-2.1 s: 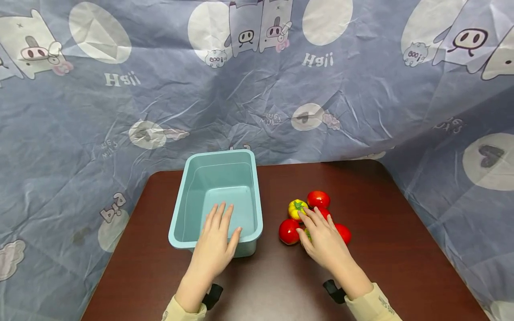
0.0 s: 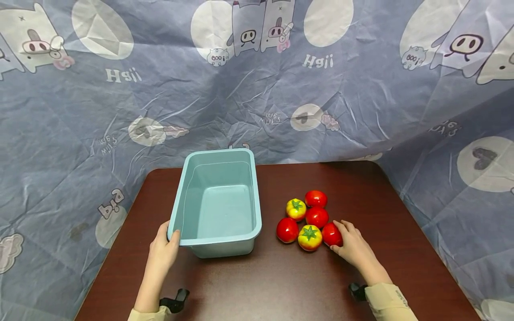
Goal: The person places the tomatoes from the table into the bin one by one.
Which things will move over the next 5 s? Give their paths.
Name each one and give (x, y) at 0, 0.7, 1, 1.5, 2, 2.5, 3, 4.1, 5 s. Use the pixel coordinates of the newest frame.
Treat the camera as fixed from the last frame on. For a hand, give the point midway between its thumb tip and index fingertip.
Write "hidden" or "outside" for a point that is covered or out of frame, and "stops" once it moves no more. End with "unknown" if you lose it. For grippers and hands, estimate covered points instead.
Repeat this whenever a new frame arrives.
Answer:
light blue plastic bin: (217, 202) (222, 213) (227, 217) (235, 220) stops
red and yellow tomato: (333, 235) (333, 235) (333, 235) (326, 233) (324, 230) (317, 222) (309, 216) (268, 198) (248, 205)
left hand: (178, 226) (179, 241) (184, 246) (194, 251) (195, 250) (195, 249) (195, 248) (194, 244) (196, 242)
right hand: (339, 236) (336, 237) (337, 238) (337, 235) (338, 234) (337, 225) (333, 217) (300, 198) (273, 206)

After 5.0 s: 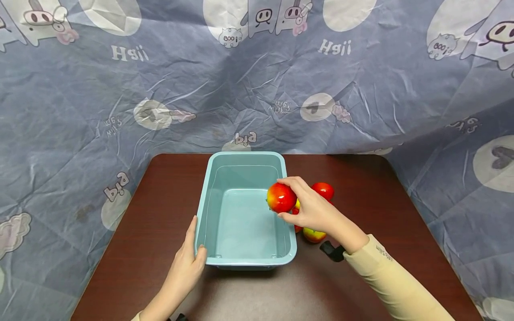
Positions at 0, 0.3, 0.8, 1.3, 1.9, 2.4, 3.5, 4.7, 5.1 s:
red and yellow tomato: (281, 198) (280, 197) (276, 201) (251, 197) stops
red and yellow tomato: (314, 233) (314, 233) (314, 233) (314, 233) (314, 233) (314, 233) (312, 234) (309, 202) (295, 196)
right hand: (285, 198) (283, 198) (279, 202) (287, 200) (315, 211) (317, 226) (315, 236) (312, 202) (298, 196)

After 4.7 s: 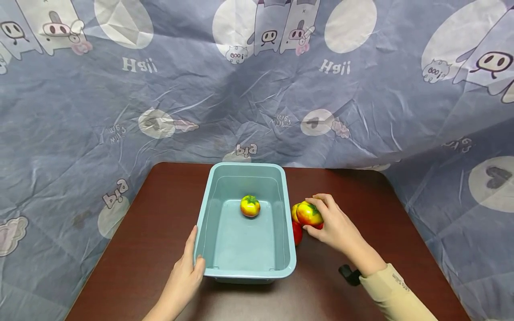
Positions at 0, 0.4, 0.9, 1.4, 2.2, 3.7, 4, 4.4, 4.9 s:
red and yellow tomato: (309, 213) (296, 207) (276, 212) (271, 218) (240, 224) stops
right hand: (312, 213) (299, 207) (278, 214) (272, 220) (303, 210) (293, 234) (290, 239) (290, 246) (298, 239)

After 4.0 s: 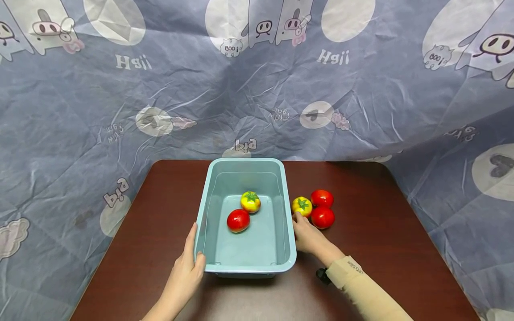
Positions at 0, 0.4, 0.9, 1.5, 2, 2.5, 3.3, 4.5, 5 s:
red and yellow tomato: hidden hidden (298, 233) (312, 202) (306, 193) (282, 198) (269, 208) (242, 257) (242, 257)
right hand: (291, 234) (291, 241) (298, 234) (312, 203) (308, 192) (283, 198) (269, 211) (304, 195) (309, 203)

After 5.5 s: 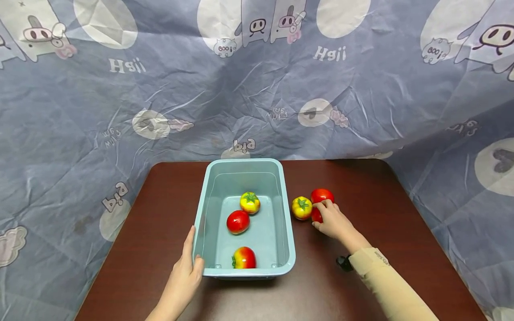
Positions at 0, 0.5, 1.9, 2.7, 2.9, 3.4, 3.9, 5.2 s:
red and yellow tomato: (319, 215) (318, 222) (310, 219) (300, 205) (298, 201) (279, 204) (270, 208) (263, 216)
right hand: (319, 214) (322, 221) (311, 217) (300, 203) (298, 198) (278, 202) (269, 209) (311, 207)

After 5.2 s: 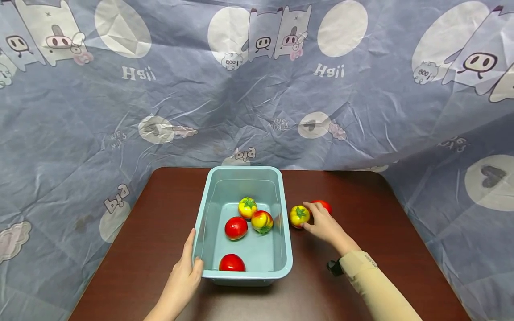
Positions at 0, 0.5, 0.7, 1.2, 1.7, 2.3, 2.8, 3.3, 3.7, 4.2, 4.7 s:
red and yellow tomato: (300, 216) (300, 216) (297, 215) (296, 216) (296, 219) (303, 225) (308, 216) (307, 206) (304, 202) (295, 197) (283, 201)
right hand: (309, 214) (305, 214) (303, 214) (300, 217) (299, 223) (305, 226) (310, 216) (310, 206) (308, 201) (297, 197) (283, 200)

